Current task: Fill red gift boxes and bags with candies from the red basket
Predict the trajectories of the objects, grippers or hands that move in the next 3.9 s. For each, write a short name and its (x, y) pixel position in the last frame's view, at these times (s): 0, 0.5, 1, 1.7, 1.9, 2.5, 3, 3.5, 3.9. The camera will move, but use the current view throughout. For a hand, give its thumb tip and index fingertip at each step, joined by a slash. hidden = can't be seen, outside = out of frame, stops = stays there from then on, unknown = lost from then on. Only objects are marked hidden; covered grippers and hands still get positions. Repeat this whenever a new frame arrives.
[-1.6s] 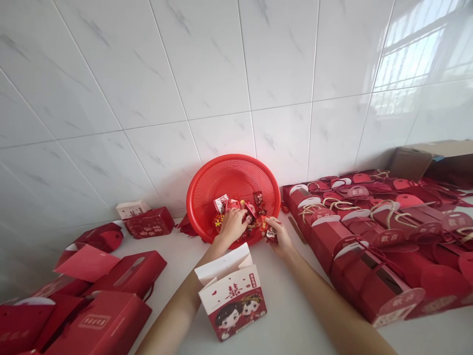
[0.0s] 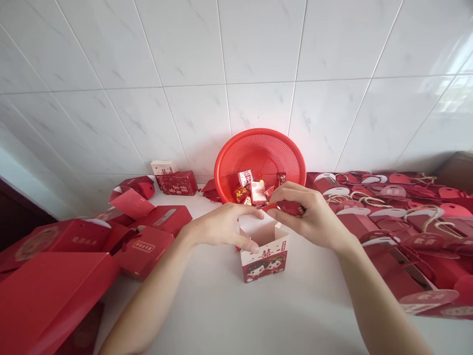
cream and red cartoon couple gift box: (263, 250) (264, 250) (264, 249) (261, 244) (266, 232) (271, 220) (273, 222) stops
handful of wrapped candies: (287, 207) (285, 204) (278, 203) hidden hidden hidden hidden hidden hidden
left hand: (259, 250)/(266, 218) (260, 252)/(271, 218) (260, 249)/(268, 219) (254, 228)/(264, 219) (255, 213)/(263, 207) (257, 195)/(256, 178) (255, 195)/(254, 181) (253, 196)/(254, 191) (257, 199)/(257, 189)
right hand: (272, 209)/(269, 211) (263, 200)/(265, 210) (263, 196)/(267, 206) (277, 196)/(273, 195) (274, 216)/(271, 192) (283, 200)/(270, 187) (282, 200)/(273, 189) (290, 176)/(284, 196) (286, 178)/(289, 197)

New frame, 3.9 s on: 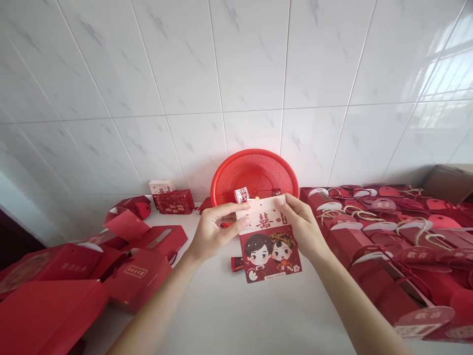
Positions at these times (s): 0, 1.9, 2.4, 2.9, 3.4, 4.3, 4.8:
cream and red cartoon couple gift box: (269, 240) outside outside stops
small dark red wrapped candy: (237, 264) (237, 264) (237, 264) (242, 252) (269, 215) hidden hidden
left hand: (250, 217)/(251, 207) (284, 254)/(280, 251) (249, 258)/(253, 245) (246, 256)/(247, 253) (269, 235)/(274, 223) unknown
right hand: (276, 197)/(281, 213) outside outside (245, 282)/(241, 290) outside outside unknown

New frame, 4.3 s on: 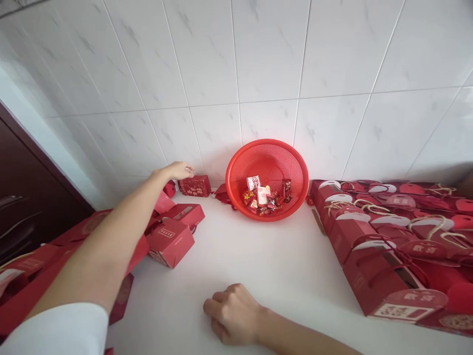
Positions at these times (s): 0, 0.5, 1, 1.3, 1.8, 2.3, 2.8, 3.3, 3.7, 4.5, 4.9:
red floral gift box with white flap: (195, 186) (197, 184) (199, 171) (216, 140) (283, 203) (264, 214) (263, 227) (265, 228) (266, 227) (258, 232) (245, 242)

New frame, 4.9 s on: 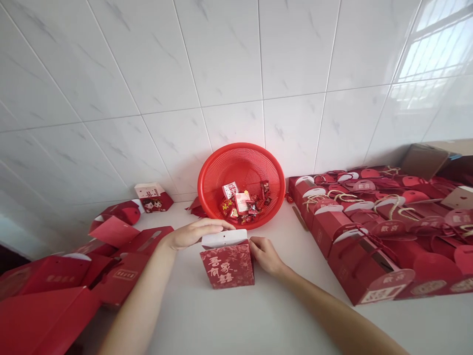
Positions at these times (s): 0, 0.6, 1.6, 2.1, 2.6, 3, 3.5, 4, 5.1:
flat pink and red packet: (242, 201) (243, 201) (254, 199) (283, 232) stops
red and white candy packet: (230, 190) (230, 190) (230, 190) (235, 193) (237, 190) (235, 197) (234, 193) (234, 193) (242, 199)
left hand: (227, 229)/(235, 230) (242, 205)/(245, 200) (240, 209)/(247, 193) (241, 198)/(238, 183) (245, 190)/(240, 189) (238, 200)/(241, 200) (237, 216)/(245, 211) (243, 215)/(248, 201) (246, 203)/(244, 193)
right hand: (245, 241)/(254, 252) (247, 240)/(256, 251) (246, 241)/(256, 251) (246, 241)/(256, 251) (251, 232)/(252, 239) (251, 233)/(252, 238) (258, 226)/(264, 224) (261, 231)/(267, 228) (254, 237)/(258, 243)

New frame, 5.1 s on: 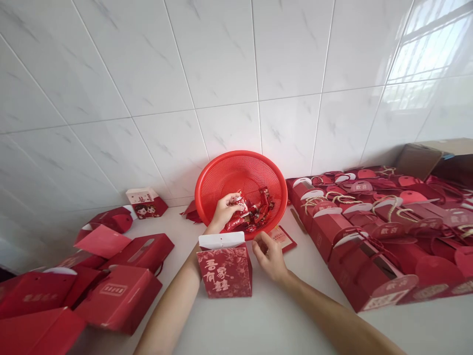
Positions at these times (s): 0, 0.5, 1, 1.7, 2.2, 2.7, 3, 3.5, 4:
red and white candy packet: (239, 204) (236, 209) (233, 211) (229, 203) hidden hidden hidden hidden hidden
small red patterned candy packet: hidden hidden hidden hidden (251, 203) (253, 209) (256, 211) (251, 210) (270, 195)
left hand: (244, 207)/(241, 196) (245, 208)/(242, 195) (244, 211)/(243, 198) (240, 207)/(237, 193) (248, 205)/(246, 198) (253, 228)/(255, 210) (255, 226)/(253, 218) (248, 215)/(246, 214) (228, 194)/(226, 190)
right hand: (253, 244)/(256, 249) (268, 236)/(269, 242) (280, 244)/(279, 236) (247, 200)/(253, 193) (244, 206)/(248, 204) (255, 214)/(257, 208) (257, 216)/(255, 209) (251, 211)/(253, 208) (272, 188)/(276, 188)

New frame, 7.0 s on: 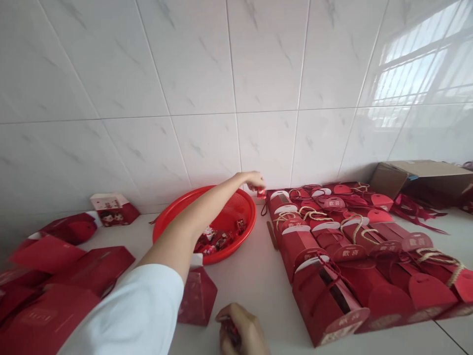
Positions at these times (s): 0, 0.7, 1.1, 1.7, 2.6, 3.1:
red plastic basket: (205, 225) (205, 225) (205, 225) (205, 225) (210, 216) (219, 211)
small red patterned candy packet: (230, 328) (239, 274) (230, 219) (220, 214) (231, 228) (231, 223)
small bright red wrapped candy: (261, 192) hidden hidden (210, 208) (213, 220) hidden
left hand: (261, 192)/(260, 191) (203, 226)/(210, 223) (208, 246)/(217, 241) (217, 212)/(217, 204) (216, 221)/(220, 216) (206, 228)/(216, 219)
right hand: (222, 340)/(215, 327) (234, 257)/(230, 253) (226, 207)/(226, 207) (215, 206)/(219, 209) (228, 223)/(232, 222) (230, 221)/(232, 212)

